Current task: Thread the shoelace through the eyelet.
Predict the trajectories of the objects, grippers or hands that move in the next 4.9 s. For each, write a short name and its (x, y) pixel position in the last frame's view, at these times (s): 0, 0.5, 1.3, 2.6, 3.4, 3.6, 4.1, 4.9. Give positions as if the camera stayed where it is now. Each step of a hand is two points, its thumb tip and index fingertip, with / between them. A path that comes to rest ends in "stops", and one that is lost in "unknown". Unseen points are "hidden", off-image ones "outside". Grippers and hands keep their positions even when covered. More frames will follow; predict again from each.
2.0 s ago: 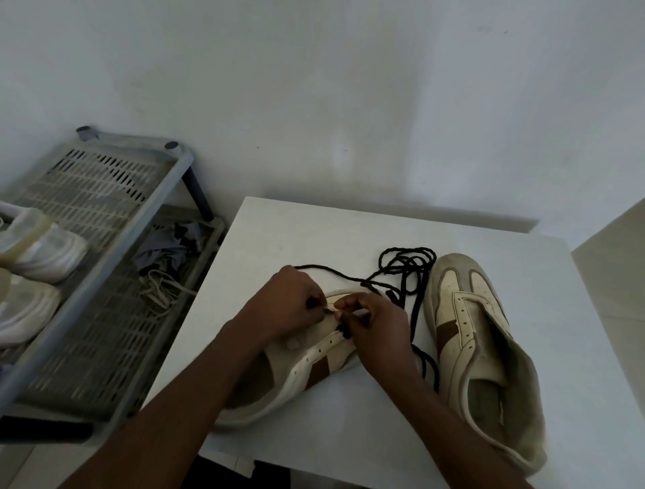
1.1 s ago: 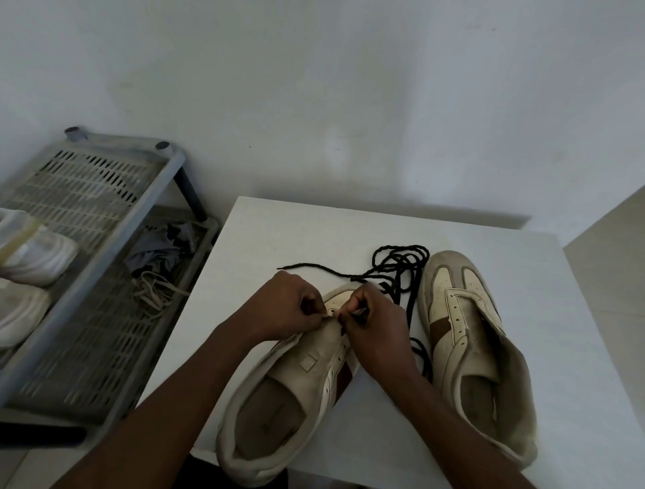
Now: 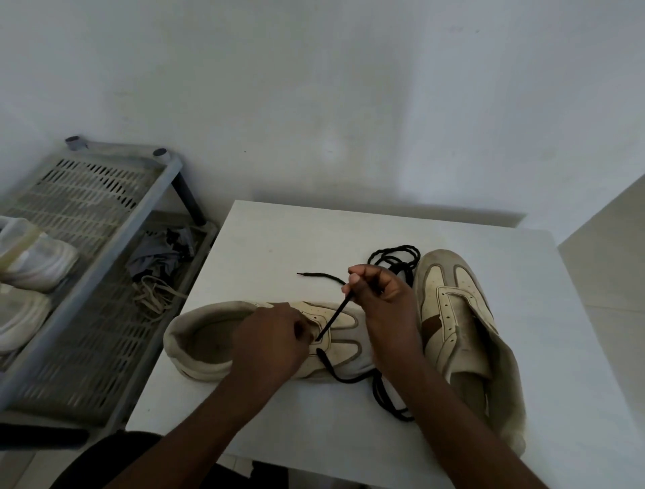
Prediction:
black shoelace: (358, 378) (360, 343) (360, 383) (352, 379) (346, 376) (347, 376) stops
left hand: (314, 316)/(308, 319) (310, 317)/(307, 319) (300, 317)/(311, 308) (306, 322)/(305, 326) (250, 324)/(259, 322) (277, 329)/(269, 319) (251, 312)/(252, 311) (287, 324)/(276, 319)
right hand: (353, 277)/(349, 271) (404, 246)/(406, 243) (336, 317)/(329, 324) (350, 288)/(334, 295) (325, 318)/(321, 316) (324, 324)/(320, 320) (339, 308)/(330, 316) (312, 329)/(328, 333)

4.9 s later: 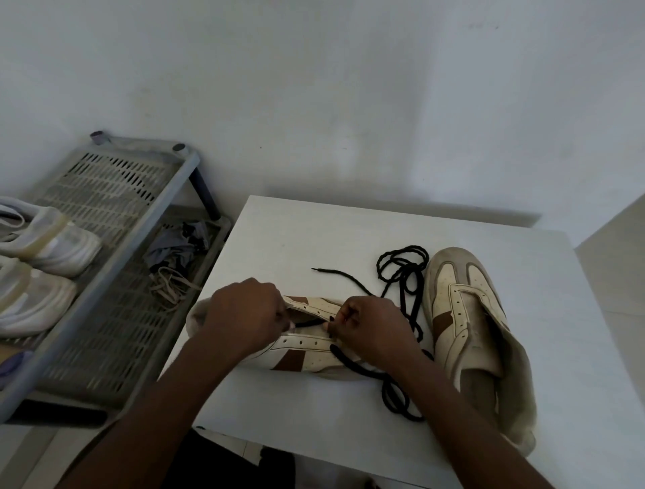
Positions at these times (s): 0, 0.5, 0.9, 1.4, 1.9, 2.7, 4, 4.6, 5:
beige sneaker with brown stripe: (292, 335) (291, 334) (291, 334) (292, 333) (293, 333) (286, 337) (302, 319) stops
black shoelace: (353, 365) (342, 357) (347, 360) (342, 356) (346, 358) (339, 355) (291, 354) (292, 358) (337, 301)
left hand: (300, 316)/(288, 311) (298, 336)/(293, 329) (299, 337)/(310, 329) (306, 313)/(311, 312) (280, 306)/(270, 315) (322, 346)/(324, 323) (295, 326)/(305, 320) (290, 332)/(298, 328) (291, 332)/(299, 329)
right hand: (324, 321)/(339, 326) (339, 304)/(338, 313) (333, 304)/(337, 314) (344, 297)/(346, 311) (352, 299)/(342, 310) (323, 326)/(329, 332) (317, 339)/(307, 321) (313, 344)/(298, 328) (380, 260)/(381, 259)

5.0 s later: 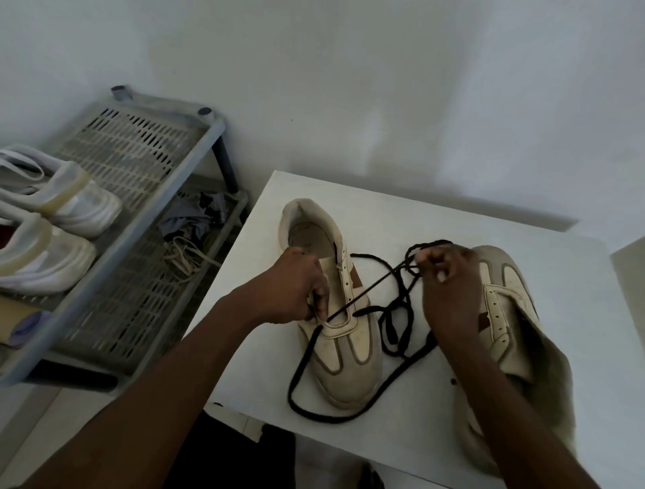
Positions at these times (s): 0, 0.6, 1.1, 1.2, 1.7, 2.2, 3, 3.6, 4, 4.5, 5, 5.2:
black shoelace: (368, 290) (360, 290) (348, 302) (347, 303) (349, 309) (346, 311) (347, 312) (336, 305) (342, 315) (342, 316) (332, 297) (332, 295)
left hand: (318, 318)/(328, 315) (319, 320)/(327, 315) (335, 283)/(342, 281) (343, 284)/(341, 283) (343, 296)/(349, 295) (291, 245)/(303, 245) (342, 292)/(347, 290) (247, 211)/(248, 209) (342, 289)/(336, 288) (343, 296)/(346, 291) (259, 216)/(254, 212) (283, 230)/(277, 219)
right hand: (419, 253)/(421, 251) (401, 262)/(399, 257) (340, 307)/(352, 280) (342, 308)/(352, 279) (344, 322)/(355, 277) (341, 322)/(357, 277) (346, 323)/(358, 276) (348, 322)/(362, 279) stops

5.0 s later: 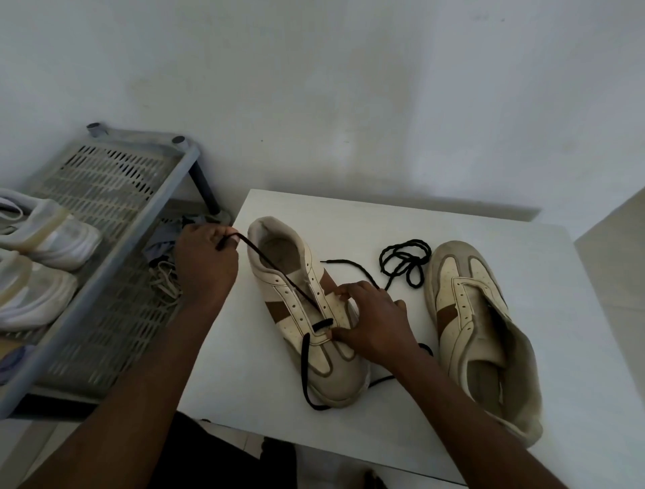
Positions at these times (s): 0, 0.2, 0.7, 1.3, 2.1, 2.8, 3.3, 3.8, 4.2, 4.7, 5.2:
black shoelace: (310, 305) (310, 302) (318, 314) (315, 309) (314, 304) (310, 316) (297, 214) (237, 140) (146, 85) outside (82, 236)
left hand: (233, 234)/(228, 231) (257, 245)/(251, 235) (313, 295)/(317, 286) (285, 261)/(288, 262) (273, 249)/(275, 250) (276, 263)/(292, 252) (319, 235)/(328, 239) (213, 102)/(220, 113) outside outside (38, 130)/(45, 111)
right hand: (323, 326)/(337, 286) (325, 328)/(337, 287) (323, 328)/(336, 288) (327, 328)/(337, 289) (355, 322)/(351, 307) (382, 382)/(379, 387) (287, 85)/(274, 80) (341, 112)/(347, 80) (281, 134)/(279, 146) unknown

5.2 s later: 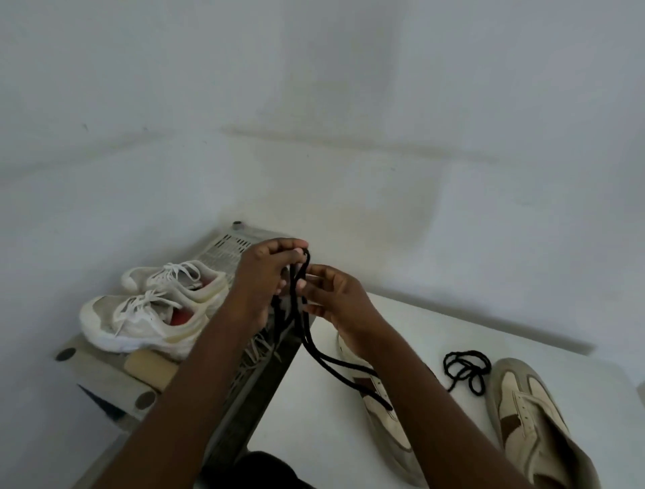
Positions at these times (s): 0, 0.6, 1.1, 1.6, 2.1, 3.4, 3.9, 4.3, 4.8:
beige sneaker with brown stripe: (383, 405) (383, 405) (383, 405) (389, 395) (391, 393) (391, 394) (391, 393) (390, 391) (400, 389)
black shoelace: (300, 308) (338, 310) (342, 385) (376, 392) (384, 393) (392, 396) (391, 404) (391, 386) (393, 381)
left hand: (298, 253)/(308, 247) (322, 258)/(326, 257) (323, 318)/(314, 311) (388, 360)/(384, 354) (400, 387)/(391, 384) (388, 374)/(390, 376) (372, 331)/(376, 336) (356, 316)/(358, 321) (394, 339)/(379, 344)
right hand: (298, 282)/(294, 272) (326, 371)/(334, 340) (417, 386)/(409, 374) (397, 399)/(392, 382) (409, 388)/(405, 383) (428, 388)/(422, 390) (402, 420)/(408, 381) (405, 420)/(408, 380) (399, 353)/(395, 358)

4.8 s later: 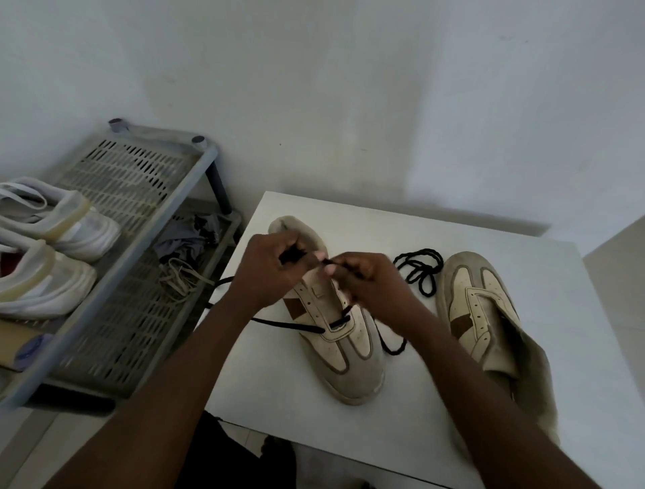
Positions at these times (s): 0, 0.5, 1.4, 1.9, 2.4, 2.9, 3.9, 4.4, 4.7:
black shoelace: (322, 302) (334, 317) (379, 313) (356, 303) (364, 292) (353, 316) (344, 316) (330, 321) (324, 314)
left hand: (321, 251)/(306, 259) (358, 266)/(347, 282) (313, 246)/(308, 265) (347, 273)/(360, 274) (328, 260)/(347, 262) (335, 303)/(337, 279) (317, 308)/(326, 300) (321, 315)/(319, 315) (294, 283)/(286, 288)
right hand: (329, 268)/(324, 275) (344, 285)/(340, 254) (462, 251)/(444, 247) (373, 269)/(360, 271) (403, 253)/(417, 229) (352, 290)/(347, 285) (331, 311)/(325, 309) (334, 316)/(318, 311) (329, 326)/(329, 285)

